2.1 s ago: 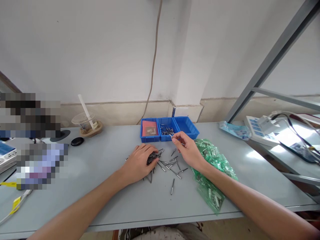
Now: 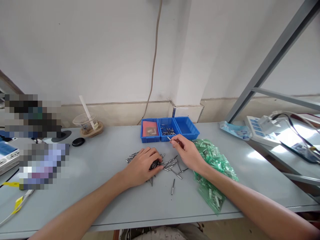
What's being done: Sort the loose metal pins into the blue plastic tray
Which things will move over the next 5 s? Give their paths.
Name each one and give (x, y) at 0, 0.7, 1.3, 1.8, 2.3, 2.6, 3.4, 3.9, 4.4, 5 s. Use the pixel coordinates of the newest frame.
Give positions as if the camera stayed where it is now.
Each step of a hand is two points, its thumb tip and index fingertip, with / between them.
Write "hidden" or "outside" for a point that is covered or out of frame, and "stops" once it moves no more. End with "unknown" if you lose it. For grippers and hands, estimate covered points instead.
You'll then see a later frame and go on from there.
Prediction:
metal pin: (169, 139) (170, 137) (174, 134) (171, 142) (170, 140) (170, 137) (170, 136) (171, 134) (170, 138) (174, 133)
right hand: (173, 141)/(171, 144) (173, 138)/(172, 142) (174, 138)/(175, 142) (168, 146)/(175, 146) (169, 141)/(168, 148) (171, 140)/(168, 142) (172, 140)/(171, 141) (173, 139)/(173, 138) (173, 141)/(173, 140) (175, 138)/(173, 139)

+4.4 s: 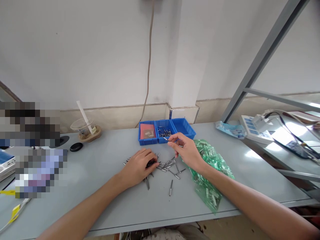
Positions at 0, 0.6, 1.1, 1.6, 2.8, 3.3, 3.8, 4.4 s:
pile of metal pins: (151, 164) (151, 164) (151, 164) (151, 165) (148, 167) (151, 167) (162, 167) (159, 165)
metal pin: (166, 139) (170, 135) (169, 135) (169, 133) hidden hidden hidden hidden
left hand: (158, 163)/(156, 163) (158, 164)/(156, 163) (158, 164)/(156, 163) (158, 164)/(156, 164) (154, 185)/(151, 154) (158, 197)/(153, 159) (173, 193)/(166, 159) (164, 175)/(165, 160)
right hand: (169, 142)/(170, 142) (171, 139)/(169, 140) (172, 135)/(174, 143) (171, 134)/(171, 141) (185, 200)/(175, 153) (179, 171)/(184, 170) (172, 170)/(174, 157) (168, 157)/(173, 158)

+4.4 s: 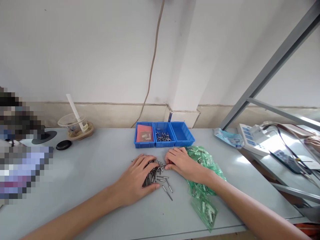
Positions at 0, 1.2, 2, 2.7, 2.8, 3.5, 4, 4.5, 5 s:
metal pin: hidden (169, 154) (176, 144) (173, 144) (175, 142) (171, 148) (175, 142) (173, 146) (173, 143)
left hand: (159, 185)/(161, 168) (153, 195)/(158, 163) (154, 196)/(158, 163) (153, 194)/(157, 162) stops
right hand: (165, 165)/(170, 166) (172, 152)/(169, 153) (177, 145)/(177, 150) (177, 147)/(175, 150) (178, 145)/(176, 149) (172, 151)/(175, 150) (176, 144)/(178, 150) (174, 147)/(172, 150) (176, 144)/(178, 153)

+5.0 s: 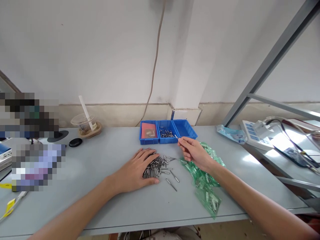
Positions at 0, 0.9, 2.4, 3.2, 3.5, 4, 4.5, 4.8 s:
metal pin: hidden hidden (173, 144) (177, 139) (174, 142) (175, 138) stops
right hand: (179, 138)/(181, 147) (170, 161)/(171, 155) (176, 144)/(174, 141) (177, 141)/(179, 142) (176, 144)/(178, 144) (178, 139)/(176, 142) (179, 141)/(180, 141) (179, 140)/(177, 141)

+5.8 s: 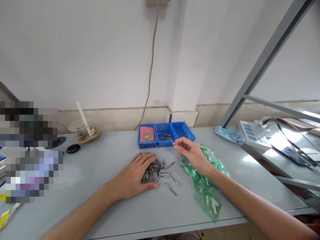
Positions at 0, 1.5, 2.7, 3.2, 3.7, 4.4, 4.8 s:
metal pin: (173, 142) (169, 150) (172, 143) (173, 146) stops
right hand: (175, 145)/(175, 147) (172, 152)/(173, 152) (175, 146)/(174, 149) stops

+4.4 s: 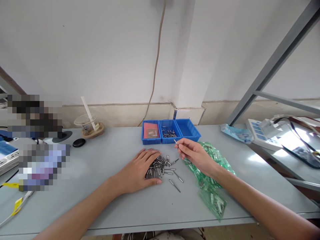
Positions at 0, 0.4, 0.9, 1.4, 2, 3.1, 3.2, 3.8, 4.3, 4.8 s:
metal pin: (175, 141) (175, 143) (176, 142) (174, 137) (174, 137) (171, 140) (172, 140) (173, 139) (169, 146) (172, 140)
right hand: (179, 144)/(177, 149) (178, 145)/(178, 147) (178, 144)/(180, 145) (177, 140)/(175, 146) (177, 140)/(175, 142) (173, 144)/(173, 146) (174, 143)/(172, 146) (175, 143)/(174, 144) (173, 147)/(174, 147) (176, 142)/(172, 147)

